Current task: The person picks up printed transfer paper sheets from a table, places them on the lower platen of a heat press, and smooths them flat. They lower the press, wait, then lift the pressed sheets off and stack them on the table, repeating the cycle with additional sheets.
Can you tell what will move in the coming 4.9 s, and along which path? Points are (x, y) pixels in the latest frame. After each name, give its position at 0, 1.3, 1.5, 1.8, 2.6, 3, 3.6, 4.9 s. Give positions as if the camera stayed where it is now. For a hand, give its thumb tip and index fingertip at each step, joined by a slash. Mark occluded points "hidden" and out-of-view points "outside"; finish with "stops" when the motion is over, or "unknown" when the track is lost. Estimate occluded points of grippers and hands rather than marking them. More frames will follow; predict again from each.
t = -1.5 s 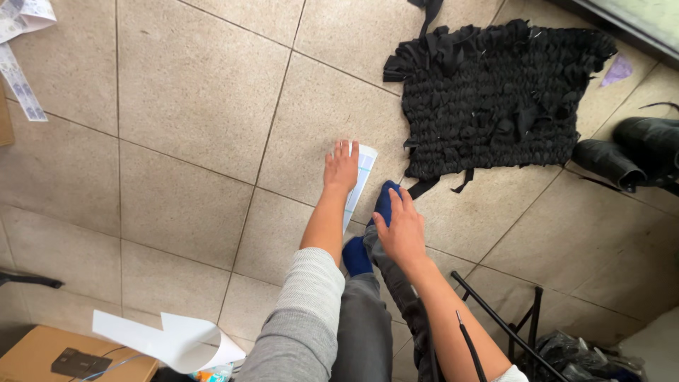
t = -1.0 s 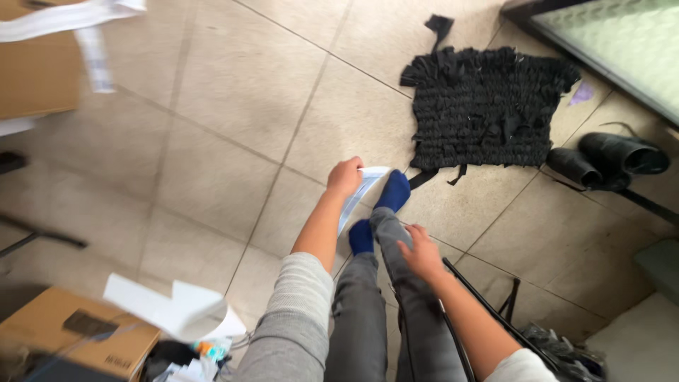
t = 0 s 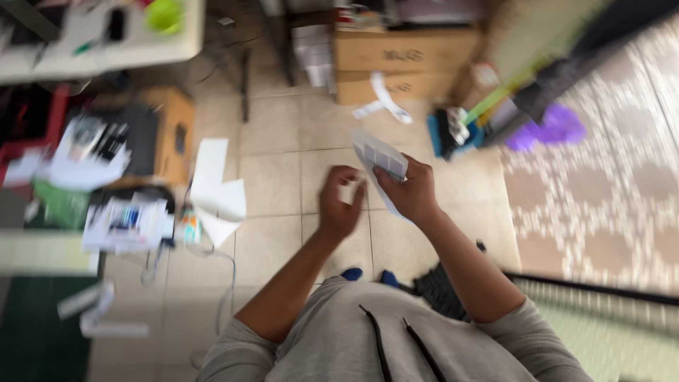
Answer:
long white transfer paper strip: (382, 168) outside outside outside outside outside outside outside
left hand: (368, 180)/(358, 166) outside outside outside outside outside outside outside
right hand: (380, 171)/(382, 163) outside outside outside outside outside outside outside

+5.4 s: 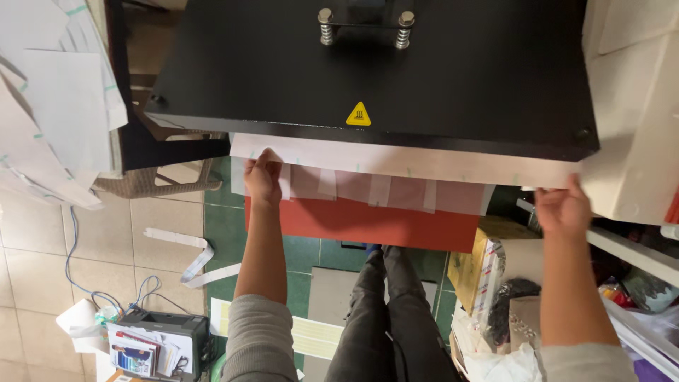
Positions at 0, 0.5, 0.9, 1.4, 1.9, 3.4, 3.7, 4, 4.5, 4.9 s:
long white transfer paper strip: (408, 162) (394, 164) (400, 165) (378, 161) (373, 157) (369, 151) stops
left hand: (264, 148)/(264, 147) (285, 159)/(246, 153) (308, 160)/(280, 143) (310, 155)/(280, 140) (311, 151)/(280, 140) (235, 204)/(239, 199) (310, 210)/(314, 192) (422, 165)/(420, 157) (402, 159)/(401, 153) (404, 157)/(407, 148)
right hand: (576, 176)/(565, 163) (563, 169)/(552, 162) (577, 176)/(567, 167) (543, 171)/(562, 163) (474, 163)/(485, 155) (471, 160)/(480, 147) (470, 162)/(474, 152) (469, 158)/(476, 144) (497, 148)/(501, 145) (512, 138)/(506, 142)

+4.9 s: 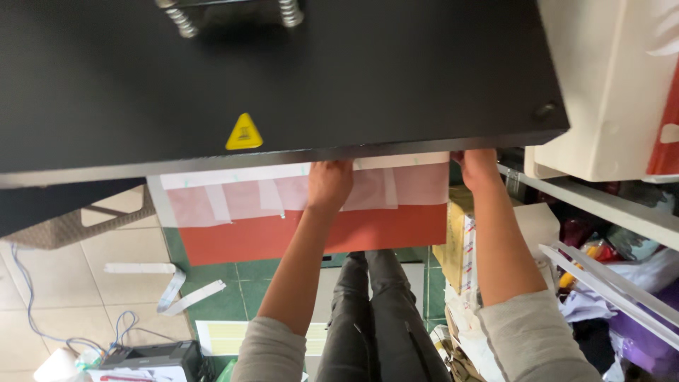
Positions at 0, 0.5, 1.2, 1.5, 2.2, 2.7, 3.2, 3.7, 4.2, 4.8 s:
red sliding lower platen of the heat press: (302, 214) (302, 214) (311, 203) (311, 177) (306, 155) (197, 184) stops
black heat press lid with lever handle: (255, 69) (255, 69) (255, 69) (255, 69) (255, 69) (218, 43) (259, 51) (280, 55) (301, 59) (314, 67)
left hand: (350, 161)/(352, 150) (324, 251)/(322, 251) (324, 237)/(323, 232) (321, 208)/(322, 203) (326, 190)/(321, 178) unknown
right hand: (463, 121)/(458, 127) (414, 237)/(414, 232) (340, 232)/(339, 225) (341, 199)/(339, 199) (319, 189)/(320, 177) unknown

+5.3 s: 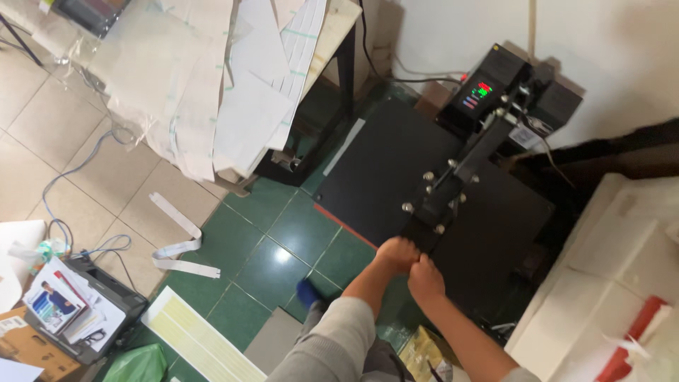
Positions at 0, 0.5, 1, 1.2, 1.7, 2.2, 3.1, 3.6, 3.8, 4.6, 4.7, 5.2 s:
clear plastic film: (80, 80) (80, 80) (80, 80) (80, 80) (80, 80) (80, 80) (93, 75) (77, 73) (90, 66) (104, 70) (106, 72) (97, 72)
left hand: (418, 262)/(413, 261) (333, 328)/(335, 306) (198, 372)/(194, 361) (216, 370)/(212, 357) (191, 298)/(189, 288) (173, 232)/(174, 224) (126, 87)/(132, 90) (119, 92)/(120, 90) (125, 112)/(142, 100) (156, 87)/(160, 68) (153, 77)/(169, 75) (130, 68)/(166, 79)
right hand: (415, 266)/(414, 264) (348, 334)/(355, 309) (272, 333)/(274, 311) (258, 341)/(257, 320) (224, 260)/(223, 242) (242, 162)/(264, 142) (195, 156)/(221, 133) (168, 114)/(180, 111) (142, 138)/(163, 92) (131, 104)/(129, 81) (117, 123)/(131, 94) (185, 113)/(225, 103)

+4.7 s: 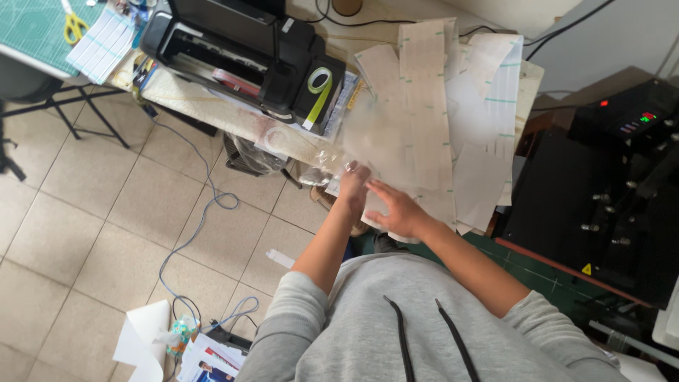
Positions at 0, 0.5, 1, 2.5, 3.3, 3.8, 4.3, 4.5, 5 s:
clear plastic film: (334, 168) (337, 171) (332, 173) (328, 187) stops
left hand: (367, 162)/(356, 153) (355, 160)/(358, 158) (310, 174)/(343, 165) (528, 319)/(525, 307) (608, 286)/(602, 274) (629, 271)/(622, 260) (632, 243)/(608, 222) (628, 255)/(598, 235) (619, 294)/(588, 274)
right hand: (370, 212)/(369, 183) (409, 189)/(429, 172) (385, 211)/(390, 189) (567, 364)/(575, 349) (650, 346)/(655, 336) (674, 321)/(678, 311) outside (662, 256)/(656, 237) (625, 275)/(612, 253)

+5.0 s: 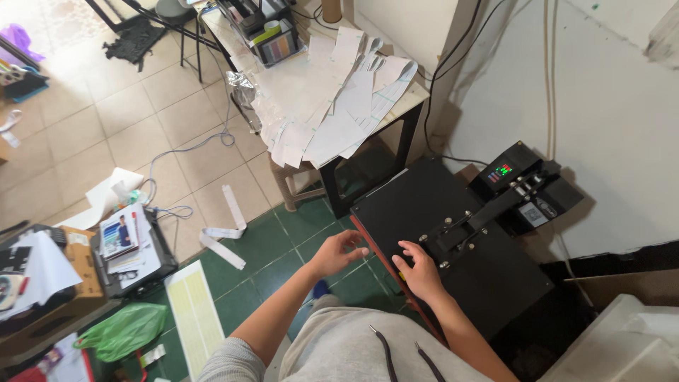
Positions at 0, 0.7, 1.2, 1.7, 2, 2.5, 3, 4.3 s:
left hand: (367, 252)/(362, 236) (329, 255)/(331, 242) (296, 249)/(298, 237) (296, 236)/(297, 223) (300, 203)/(299, 193) (314, 173)/(312, 160) (332, 181)/(332, 168) (326, 180)/(326, 176)
right hand: (394, 258)/(400, 242) (348, 257)/(351, 246) (328, 252)/(330, 243) (311, 236)/(314, 226) (323, 205)/(327, 196) (323, 176)/(329, 161) (346, 185)/(354, 171) (335, 181)/(340, 170)

